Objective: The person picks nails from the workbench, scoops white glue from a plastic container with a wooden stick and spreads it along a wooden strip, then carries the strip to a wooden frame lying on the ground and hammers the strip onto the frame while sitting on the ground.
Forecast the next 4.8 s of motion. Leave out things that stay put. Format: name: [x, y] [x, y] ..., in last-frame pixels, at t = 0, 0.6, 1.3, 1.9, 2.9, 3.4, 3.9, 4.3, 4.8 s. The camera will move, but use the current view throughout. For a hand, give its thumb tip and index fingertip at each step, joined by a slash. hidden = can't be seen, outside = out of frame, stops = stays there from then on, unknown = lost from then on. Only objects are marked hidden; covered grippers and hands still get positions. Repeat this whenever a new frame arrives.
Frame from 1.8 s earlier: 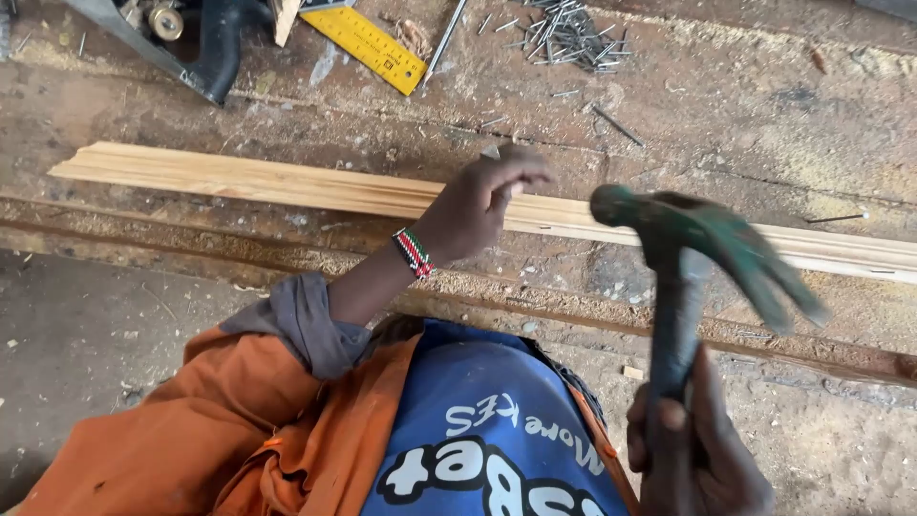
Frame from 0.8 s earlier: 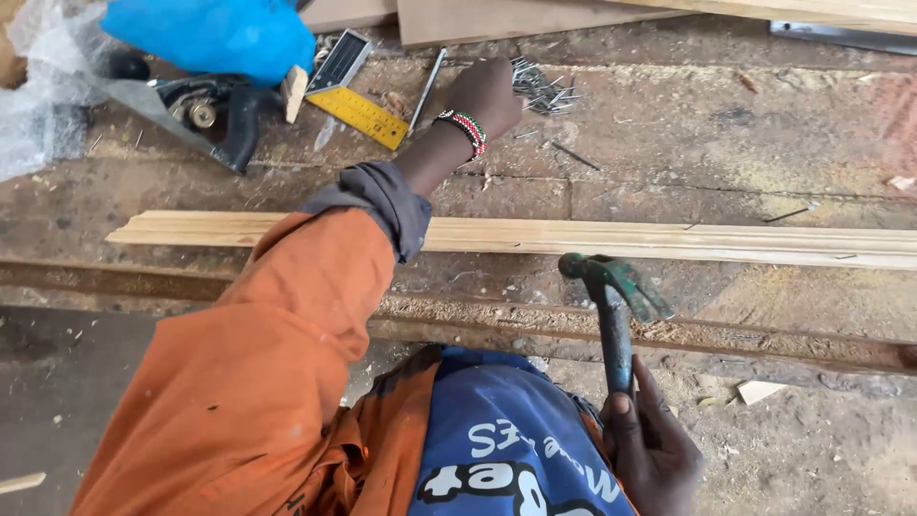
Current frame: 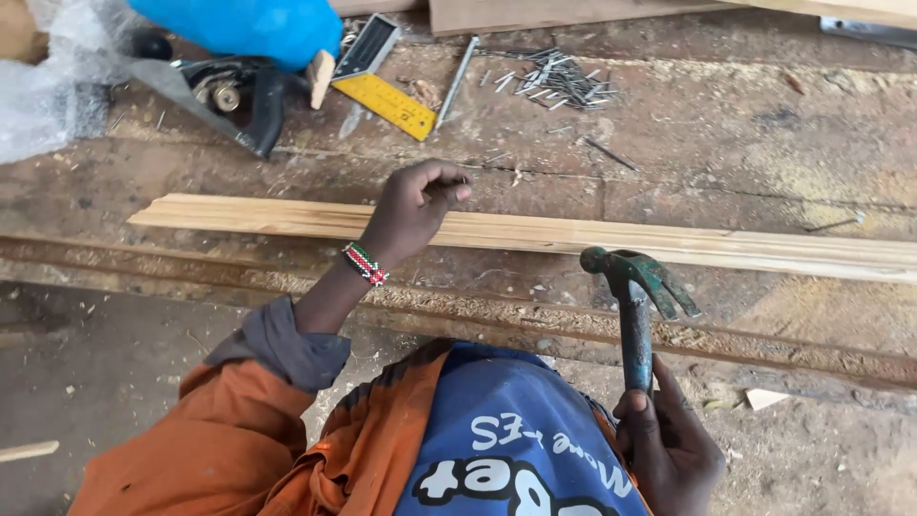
green claw hammer: [635, 315] [573, 239] [555, 225] [541, 228] [551, 189] [614, 224] [654, 266] [626, 249] [500, 260]
small metal nail: [461, 178] [467, 210] [466, 218] [441, 209] [447, 214] [449, 216] [449, 216] [449, 216] hidden
small metal nail: hidden hidden hidden hidden hidden hidden hidden [343, 190] [336, 225]
left hand: [468, 188]/[471, 181] [472, 212]/[479, 212] [456, 224]/[479, 209] [448, 210]/[447, 211] [407, 199]/[423, 170] [432, 180]/[435, 172] [491, 165]/[474, 168] [351, 195]/[355, 173] [326, 228]/[338, 222]
right hand: [636, 390]/[653, 357] [583, 325]/[619, 268] [579, 305]/[596, 255] [568, 311]/[584, 262] [579, 287]/[592, 232] [613, 307]/[645, 264] [647, 352]/[677, 310] [628, 334]/[650, 285] [526, 340]/[539, 289]

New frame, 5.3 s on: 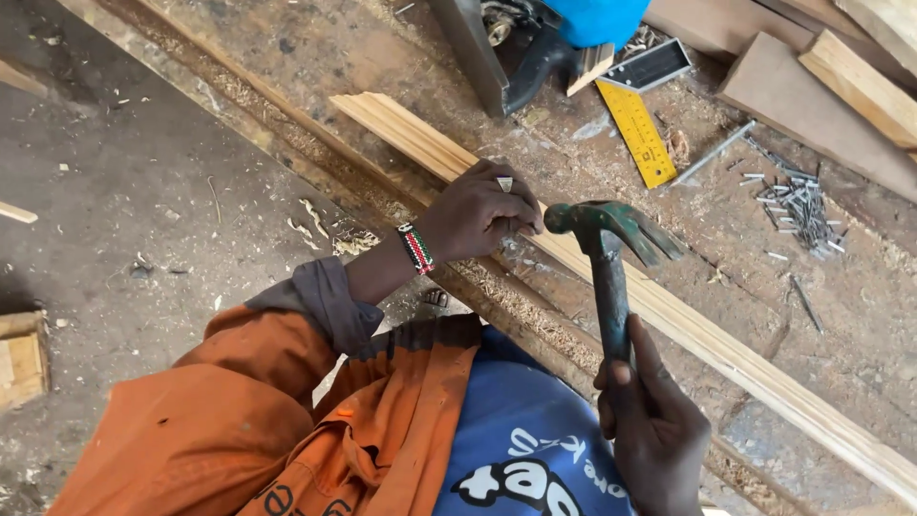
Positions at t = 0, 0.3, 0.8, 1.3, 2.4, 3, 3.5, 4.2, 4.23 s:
green claw hammer: [609, 281] [602, 274] [603, 279] [694, 379] [785, 497] [809, 473] [744, 403] [723, 367] [722, 363]
long wooden strip: [645, 300] [645, 300] [645, 300] [655, 317] [750, 378] stops
small metal nail: [533, 228] [537, 229] hidden hidden [867, 427] hidden hidden hidden hidden
small metal nail: hidden hidden hidden hidden hidden [695, 239] [621, 234] [624, 272] [625, 272]
left hand: [517, 219]/[538, 222] [521, 229]/[541, 227] [493, 197]/[534, 160] [512, 238]/[532, 188] [746, 239]/[738, 248] [684, 246]/[700, 235] [622, 231]/[632, 230] [620, 273]/[625, 274] [623, 274]/[626, 275]
right hand: [619, 371]/[640, 327] [611, 365]/[632, 321] [608, 362]/[629, 326] [664, 451]/[695, 426] outside outside/[804, 510] [712, 475]/[746, 444] [702, 444]/[733, 413] [703, 441]/[732, 409]

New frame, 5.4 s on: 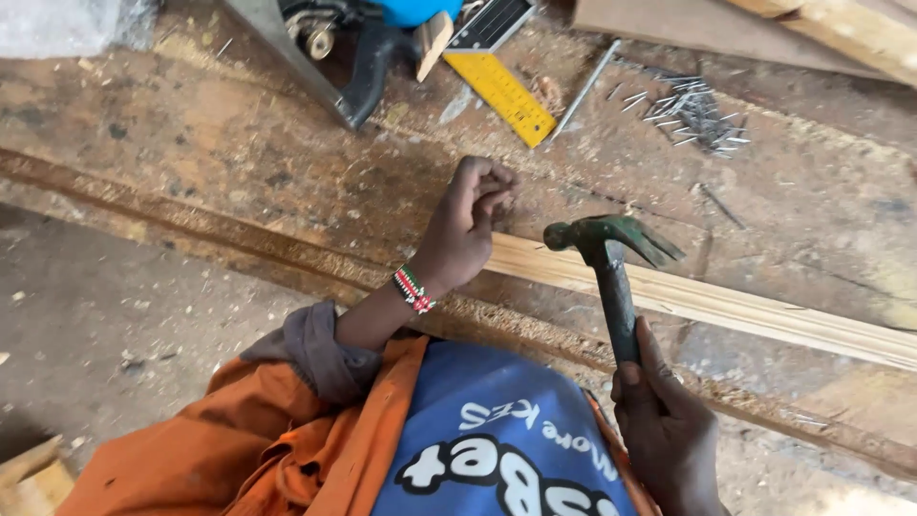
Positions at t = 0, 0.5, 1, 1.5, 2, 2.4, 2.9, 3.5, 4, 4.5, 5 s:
green claw hammer: [615, 290] [604, 299] [651, 328] [679, 327] [637, 303] [582, 300] [540, 311] [569, 304] [533, 295] [543, 289] [556, 290]
long wooden strip: [695, 301] [695, 301] [695, 301] [695, 301] [695, 301] [695, 301] [695, 301] [695, 301] [669, 291] [671, 292] [689, 299]
small metal nail: hidden hidden hidden [666, 110] [453, 246] [457, 259] [458, 259] hidden hidden hidden hidden
left hand: [487, 208]/[505, 180] [495, 209]/[505, 186] [663, 121]/[650, 136] [666, 114]/[667, 110] [457, 249]/[463, 240] [454, 252]/[466, 247] [442, 250]/[461, 251] [444, 212]/[447, 189] [447, 232]/[429, 252] stops
right hand: [631, 371]/[646, 328] [615, 381]/[629, 340] [649, 408]/[670, 372] [672, 405]/[699, 372] [641, 382]/[662, 338] [601, 392]/[618, 335] [562, 402]/[579, 350] [594, 406]/[611, 353] [562, 383]/[569, 333] [569, 372]/[577, 324] [585, 379]/[592, 327]

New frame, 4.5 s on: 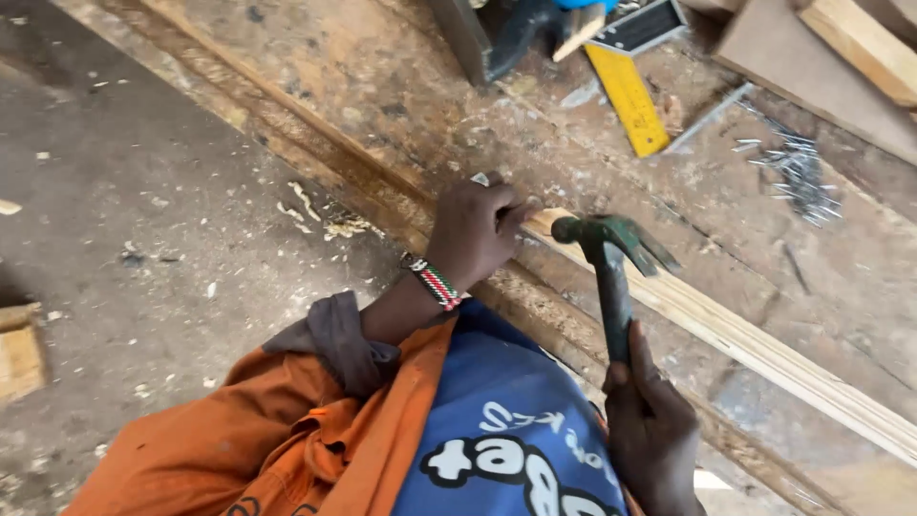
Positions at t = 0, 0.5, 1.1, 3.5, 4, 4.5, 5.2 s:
green claw hammer: [612, 290] [635, 300] [749, 177] [704, 136] stops
long wooden strip: [724, 330] [737, 338] [718, 331] [547, 191] stops
white plastic glue container: outside outside outside outside outside outside [363, 29]
wooden glue stick: hidden hidden hidden outside outside outside [574, 120]
left hand: [537, 206]/[506, 226] [532, 209]/[511, 226] [553, 261]/[586, 199] outside outside outside [409, 159]/outside
right hand: [620, 374]/[640, 330] [635, 384]/[655, 337] [733, 228]/[770, 199] unknown

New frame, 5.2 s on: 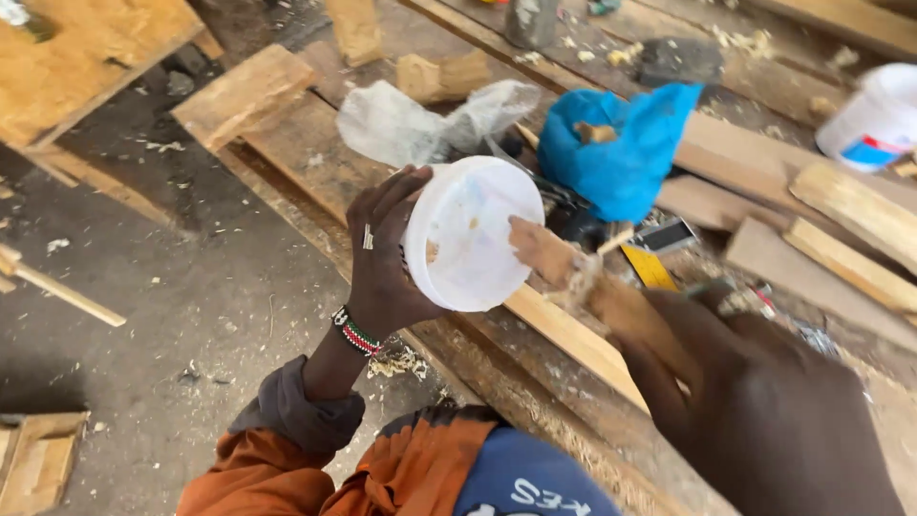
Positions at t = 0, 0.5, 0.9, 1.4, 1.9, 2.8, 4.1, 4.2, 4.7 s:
long wooden strip: [587, 348] [587, 348] [587, 348] [587, 348] [587, 348] [587, 348] outside outside outside
white plastic glue container: [474, 234] [556, 256] [603, 260] [671, 300] outside outside outside stops
wooden glue stick: [602, 294] [633, 294] [695, 360] [752, 513] outside outside outside outside outside
left hand: [490, 307]/[419, 196] [549, 311]/[505, 209] [590, 336]/[559, 205] [646, 376]/[641, 232] outside outside outside outside outside
right hand: [627, 357]/[647, 300] [631, 344]/[662, 300] [671, 416]/[715, 392] outside outside outside outside outside outside

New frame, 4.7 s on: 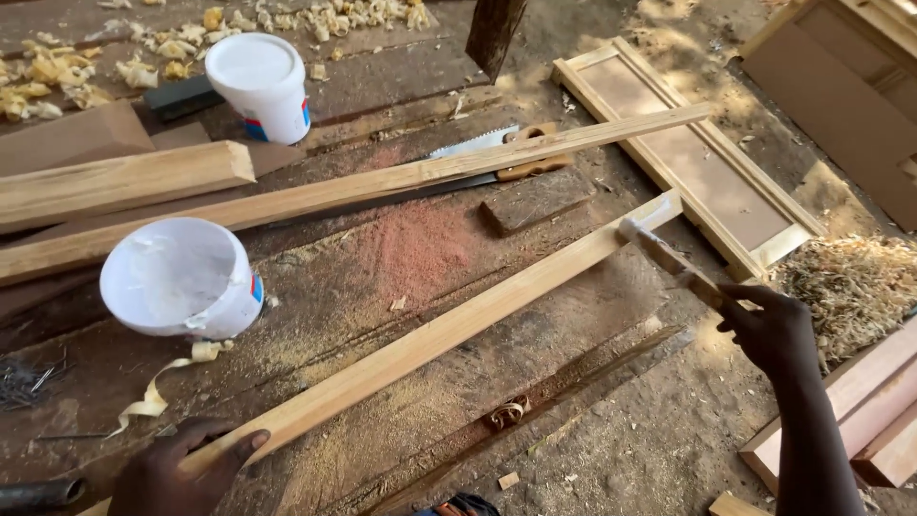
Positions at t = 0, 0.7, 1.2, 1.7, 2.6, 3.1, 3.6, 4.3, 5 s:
long wooden strip: [401, 355] [395, 353] [388, 356] [377, 370] [367, 393] [365, 396] [371, 397] [374, 395] [371, 389]
wooden glue stick: [681, 269] [657, 282] [666, 272] [650, 286] [563, 352] [577, 337] [548, 359] [526, 369] [631, 297]
right hand: [720, 296]/[724, 286] [705, 312]/[703, 297] [694, 304]/[692, 289] [675, 315]/[671, 310] [593, 404]/[593, 391] [604, 393]/[603, 380] [574, 422]/[568, 407] [577, 408]/[578, 389] [658, 343]/[661, 338]

